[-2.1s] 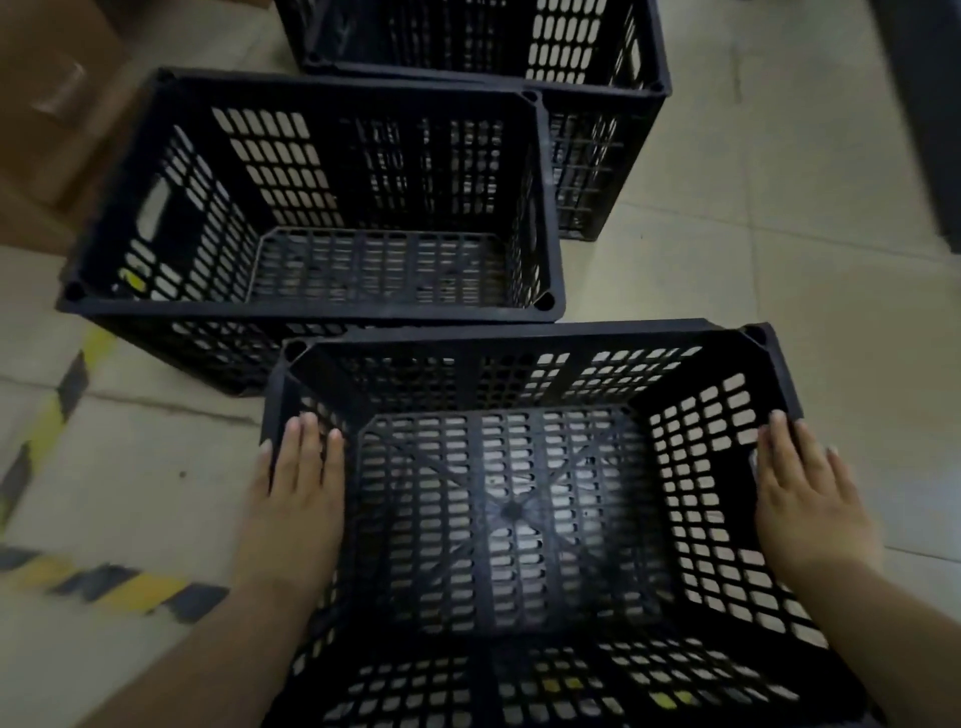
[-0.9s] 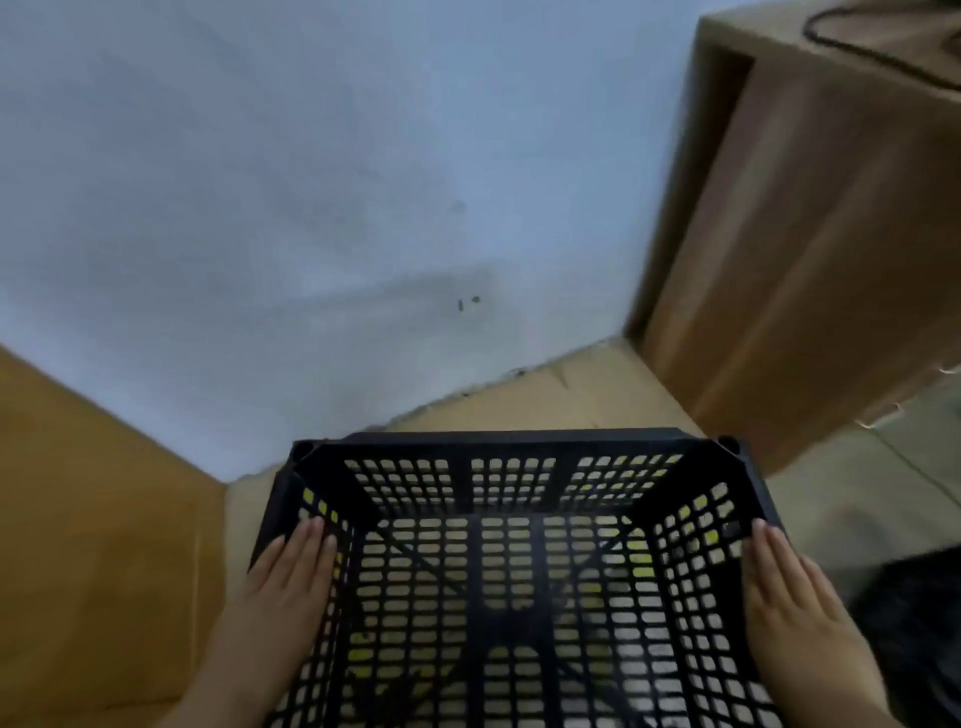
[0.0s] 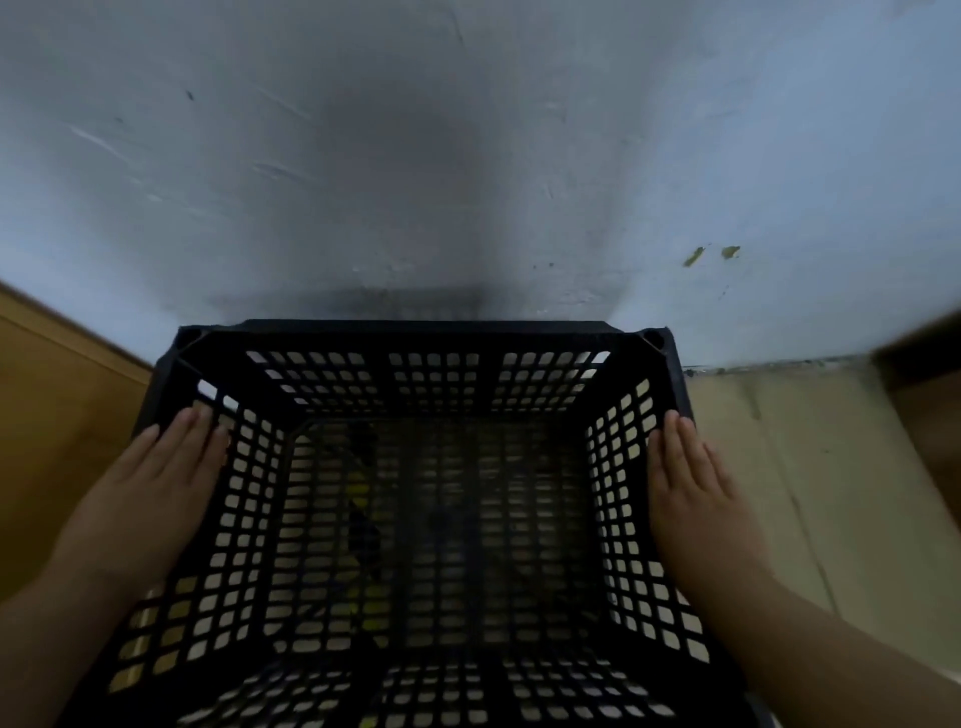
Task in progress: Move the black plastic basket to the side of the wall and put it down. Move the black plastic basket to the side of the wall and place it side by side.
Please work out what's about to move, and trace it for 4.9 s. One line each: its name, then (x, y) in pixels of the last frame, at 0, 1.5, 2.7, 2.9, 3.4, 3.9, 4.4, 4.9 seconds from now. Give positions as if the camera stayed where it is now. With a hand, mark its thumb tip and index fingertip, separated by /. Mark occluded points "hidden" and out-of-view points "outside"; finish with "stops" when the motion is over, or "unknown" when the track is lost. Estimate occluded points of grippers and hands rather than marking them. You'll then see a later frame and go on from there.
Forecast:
black plastic basket: (428, 525) (395, 462) stops
black plastic basket: hidden hidden outside outside outside outside outside (952, 564)
left hand: (142, 562)/(202, 443) (427, 428)/(439, 297) outside outside outside outside outside (906, 506)/(957, 403)
right hand: (666, 492)/(671, 428) outside unknown

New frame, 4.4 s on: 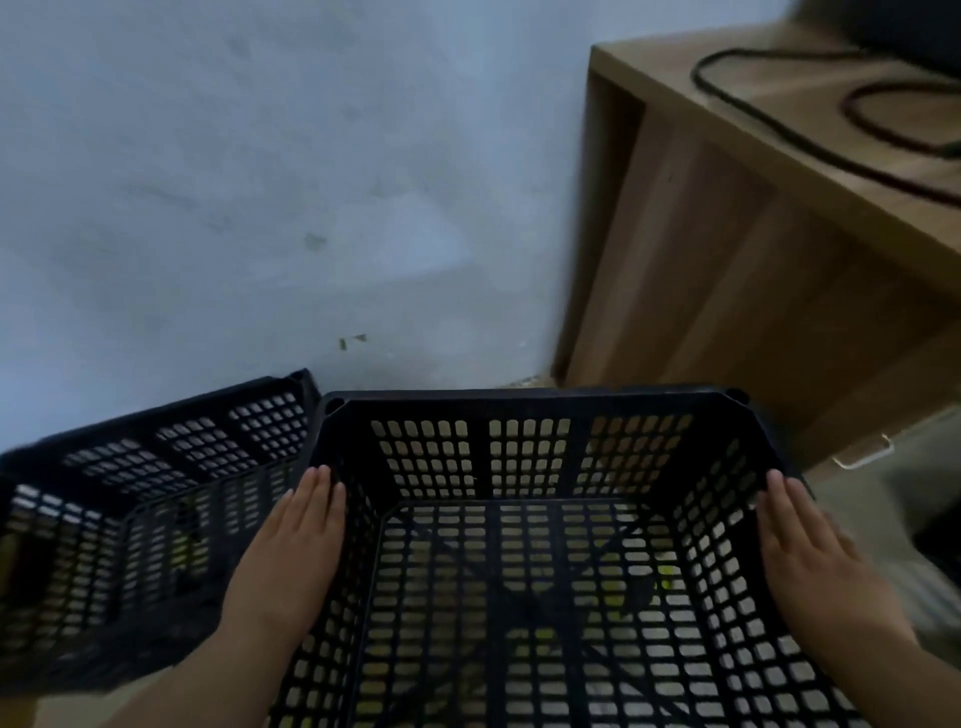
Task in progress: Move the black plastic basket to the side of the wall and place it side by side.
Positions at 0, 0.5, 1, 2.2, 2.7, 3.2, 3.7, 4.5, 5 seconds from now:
black plastic basket: (533, 570) (505, 434) (470, 425) (470, 406) stops
left hand: (311, 542)/(338, 468) (351, 437)/(361, 391) (338, 451)/(343, 411) (421, 441)/(418, 383) (838, 626)/(798, 557) outside outside outside outside
right hand: (805, 591)/(768, 491) (656, 407)/(639, 375) (587, 382)/(580, 365) (614, 386)/(616, 337) outside unknown

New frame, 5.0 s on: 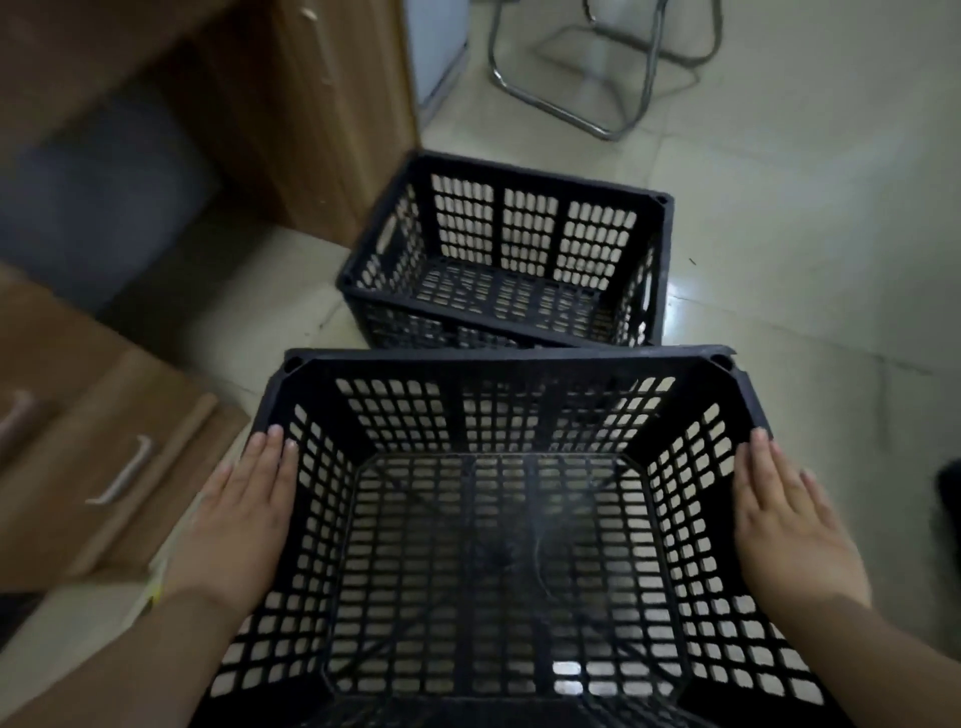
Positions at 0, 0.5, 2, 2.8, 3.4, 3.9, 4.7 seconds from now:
black plastic basket: (508, 540) outside hidden hidden hidden hidden hidden
right hand: (782, 535)/(744, 452) outside/(131, 669) unknown

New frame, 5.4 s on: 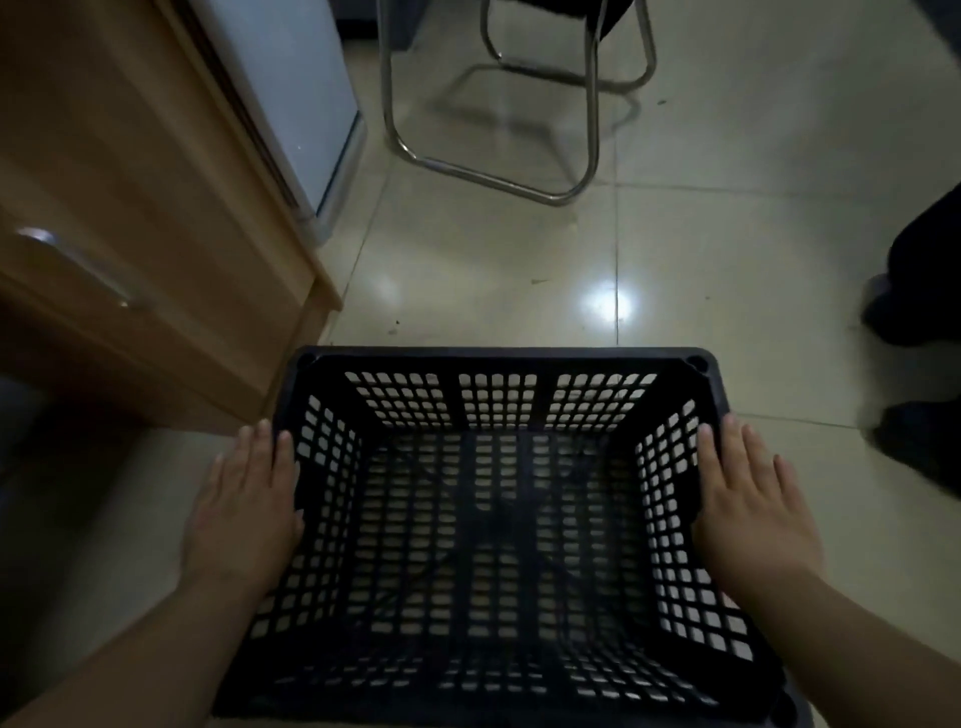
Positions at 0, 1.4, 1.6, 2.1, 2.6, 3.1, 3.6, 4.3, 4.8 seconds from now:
black plastic basket: (499, 533) outside outside hidden hidden hidden hidden hidden hidden

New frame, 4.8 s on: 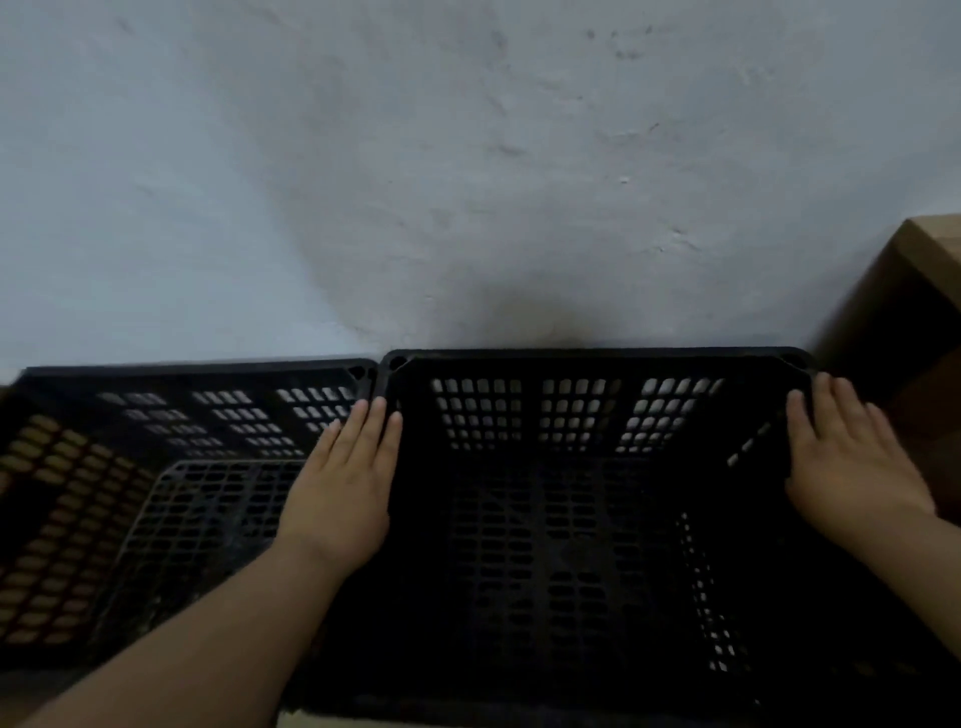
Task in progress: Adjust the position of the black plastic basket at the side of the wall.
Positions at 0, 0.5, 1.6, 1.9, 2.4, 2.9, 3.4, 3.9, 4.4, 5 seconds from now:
black plastic basket: (188, 510) (188, 510) (250, 509) (254, 511) (265, 509) (276, 504) (271, 511) (273, 513) (275, 509) (264, 504)
black plastic basket: (593, 525) (599, 497) stops
left hand: (387, 485)/(390, 404) (9, 601)/outside outside outside outside outside outside outside outside outside
right hand: (793, 452)/(804, 379) (490, 525)/(483, 415) (303, 566)/(316, 499) (305, 535)/(307, 475) (317, 515)/(324, 454) (317, 519)/(344, 459) (311, 532)/(320, 472) (319, 536)/(316, 470) (326, 527)/(318, 463) (310, 513)/(301, 447)

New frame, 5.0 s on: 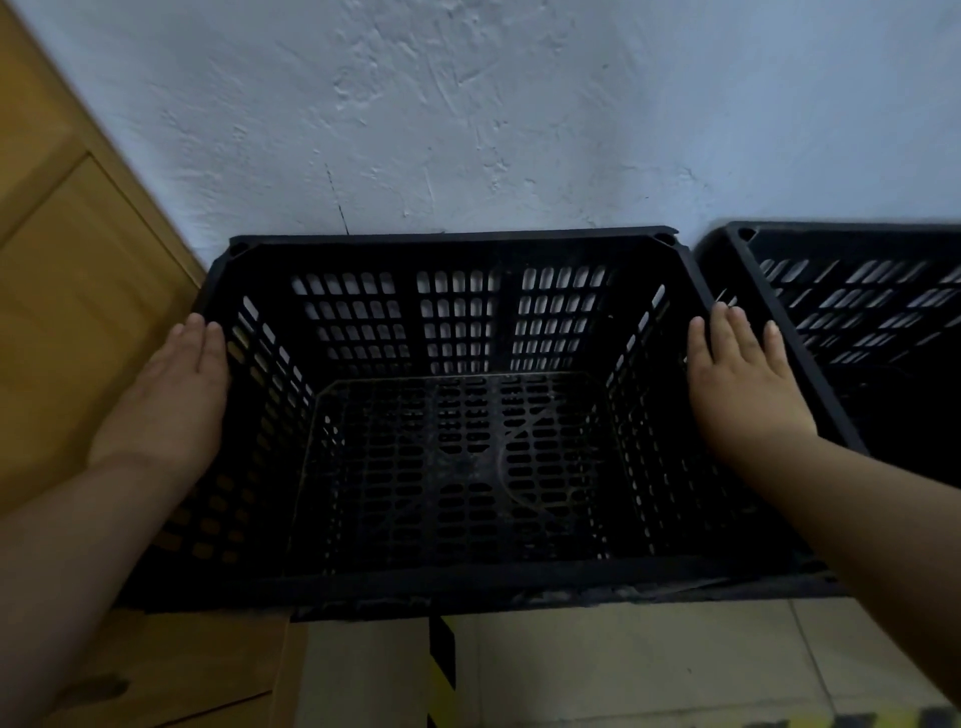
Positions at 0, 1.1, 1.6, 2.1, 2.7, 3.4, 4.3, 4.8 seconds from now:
black plastic basket: (458, 420) (469, 437) (464, 447) (462, 438) (364, 406) stops
black plastic basket: (878, 375) (878, 375) (878, 375) (878, 375) (878, 375) (905, 411) outside hidden
left hand: (197, 405)/(200, 318) (212, 389)/(198, 296) (221, 436)/(202, 314) (213, 400)/(195, 303) (765, 309)/(750, 187) (790, 318)/(797, 251) outside unknown
right hand: (711, 380)/(706, 303) (711, 385)/(707, 319) (705, 393)/(705, 318) (708, 364)/(710, 294) outside outside outside unknown

